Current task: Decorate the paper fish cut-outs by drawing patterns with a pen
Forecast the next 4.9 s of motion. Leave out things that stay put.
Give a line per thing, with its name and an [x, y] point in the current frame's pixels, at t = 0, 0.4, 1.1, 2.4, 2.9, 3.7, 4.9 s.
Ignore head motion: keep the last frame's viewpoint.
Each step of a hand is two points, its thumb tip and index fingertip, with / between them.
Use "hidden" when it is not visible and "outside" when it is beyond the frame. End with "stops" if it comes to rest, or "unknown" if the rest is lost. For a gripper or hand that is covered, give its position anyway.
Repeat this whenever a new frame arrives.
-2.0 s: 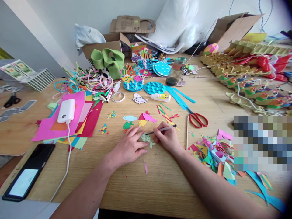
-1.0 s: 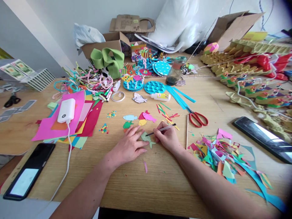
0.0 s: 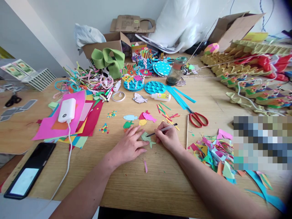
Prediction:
grey pen: [162, 130] [167, 128] [158, 129] [141, 102] [138, 107] [141, 106] [145, 104]
light green paper fish: [146, 137] [146, 137] [144, 134] [131, 107] stops
left hand: [145, 150]/[149, 145] [146, 148]/[150, 143] [133, 129]/[139, 126] [118, 120]/[116, 112] [118, 120]/[117, 112] [120, 122]/[121, 115] [133, 118]/[135, 114]
right hand: [153, 130]/[158, 133] [158, 125]/[161, 129] [151, 139]/[154, 135] [142, 102]/[138, 101] [139, 109]/[133, 108] [140, 110]/[136, 109] [147, 106]/[140, 107]

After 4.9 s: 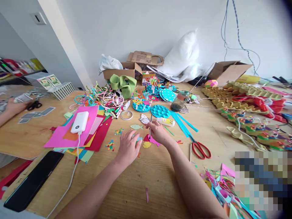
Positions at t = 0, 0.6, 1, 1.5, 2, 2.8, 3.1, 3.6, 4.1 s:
left hand: [139, 140]/[141, 136] [140, 134]/[139, 133] [139, 134]/[139, 133] [139, 134]/[138, 133] [138, 133]/[138, 131] [141, 135]/[140, 131] stops
right hand: [152, 129]/[146, 129] [148, 133]/[142, 129] stops

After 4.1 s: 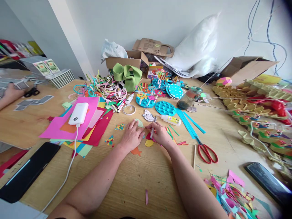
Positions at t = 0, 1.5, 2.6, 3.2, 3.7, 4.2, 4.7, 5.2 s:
grey pen: [153, 128] [155, 127] [166, 127] [164, 137] [163, 130] [156, 128] [150, 130] [150, 129]
left hand: [144, 132]/[144, 129] [144, 134]/[146, 131] [138, 123]/[140, 122] [134, 123]/[136, 118] [132, 127]/[139, 125] [130, 127]/[137, 121] [137, 132]/[144, 129] [137, 133]/[143, 130]
right hand: [152, 131]/[148, 130] [153, 129]/[149, 128] [164, 129]/[158, 129] [164, 140]/[160, 142] [163, 132]/[159, 133] [156, 130]/[151, 130] [150, 133]/[145, 133] [150, 132]/[145, 131]

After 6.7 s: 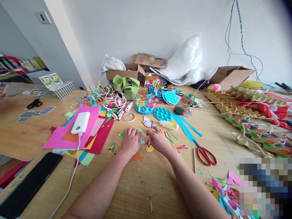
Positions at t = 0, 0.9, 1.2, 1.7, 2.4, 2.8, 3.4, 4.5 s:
grey pen: [151, 134] [154, 130] [166, 126] [162, 133] [165, 142] [164, 141] [167, 141] [158, 148]
pink paper fish: [156, 144] [156, 144] [156, 144] [156, 144] [156, 144] [155, 144] [157, 144] [141, 152]
left hand: [138, 138]/[142, 134] [136, 133]/[139, 127] [138, 131]/[140, 124] [140, 154]/[145, 146] [132, 147]/[137, 140] [132, 147]/[136, 140] [131, 147]/[136, 140] [139, 150]/[139, 139]
right hand: [152, 137]/[146, 136] [154, 134]/[149, 131] [160, 127]/[158, 127] [158, 139]/[156, 137] [162, 148]/[158, 144] [160, 146]/[157, 142] [160, 144]/[159, 140] [149, 148]/[152, 149]

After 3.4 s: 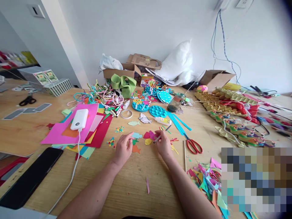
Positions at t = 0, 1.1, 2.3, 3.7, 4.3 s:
grey pen: [162, 134] [154, 139] [163, 135] [188, 144] [184, 148]
pink paper fish: [153, 136] [139, 142] [146, 138] [147, 157] [147, 157]
left hand: [130, 140]/[134, 133] [137, 142]/[137, 133] [135, 137]/[134, 131] [129, 133]/[128, 127] [130, 135]/[129, 129]
right hand: [156, 137]/[155, 133] [146, 139]/[149, 141] [153, 135]/[155, 136] [181, 146]/[180, 145] [181, 153]/[177, 149]

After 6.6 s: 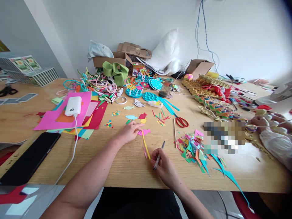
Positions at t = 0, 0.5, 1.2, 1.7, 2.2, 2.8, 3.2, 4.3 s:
grey pen: [159, 156] [159, 156] [178, 117] [177, 117] [175, 125] [168, 108] [168, 107] [154, 133]
yellow paper strip: [146, 145] [146, 145] [166, 118] [165, 120] [164, 124] stops
green paper strip: hidden hidden hidden hidden hidden [162, 112] [162, 112] [144, 137]
left hand: [137, 131]/[146, 125] [136, 130]/[145, 125] [131, 126]/[138, 120] [130, 126]/[138, 120] [130, 126]/[138, 121] [130, 126]/[138, 121] [130, 126]/[138, 121] [140, 131]/[144, 129]
right hand: [152, 159]/[155, 160] [153, 161]/[155, 159] [169, 121]/[172, 120] [170, 119]/[172, 119] [170, 127]/[170, 126] [166, 113]/[164, 113] [167, 112]/[164, 111] [149, 138]/[150, 136]

